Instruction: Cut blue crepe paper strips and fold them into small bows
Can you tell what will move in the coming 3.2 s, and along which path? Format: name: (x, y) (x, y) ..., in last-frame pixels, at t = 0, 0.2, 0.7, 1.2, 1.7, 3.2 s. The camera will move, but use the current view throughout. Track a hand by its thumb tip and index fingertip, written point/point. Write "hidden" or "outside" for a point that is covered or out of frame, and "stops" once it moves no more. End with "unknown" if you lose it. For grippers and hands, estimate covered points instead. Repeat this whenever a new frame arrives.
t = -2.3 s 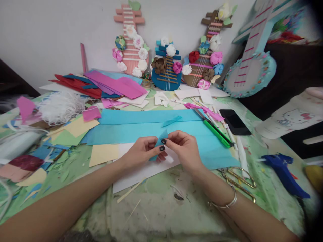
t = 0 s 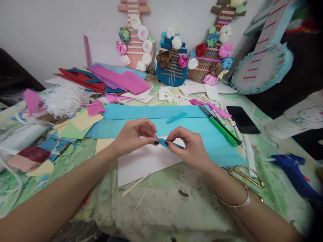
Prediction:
small blue crepe paper strip: (168, 144) (171, 148) (163, 134) (164, 134) (167, 138) (165, 140)
left hand: (160, 142)/(156, 134) (163, 147)/(163, 140) (158, 132)/(156, 132) (158, 136)/(159, 133) (155, 141)/(165, 143) (158, 142)/(166, 142)
right hand: (170, 143)/(169, 144) (167, 146)/(167, 148) (172, 137)/(174, 136) (173, 132)/(179, 132) (173, 135)/(177, 129) (170, 138)/(172, 135)

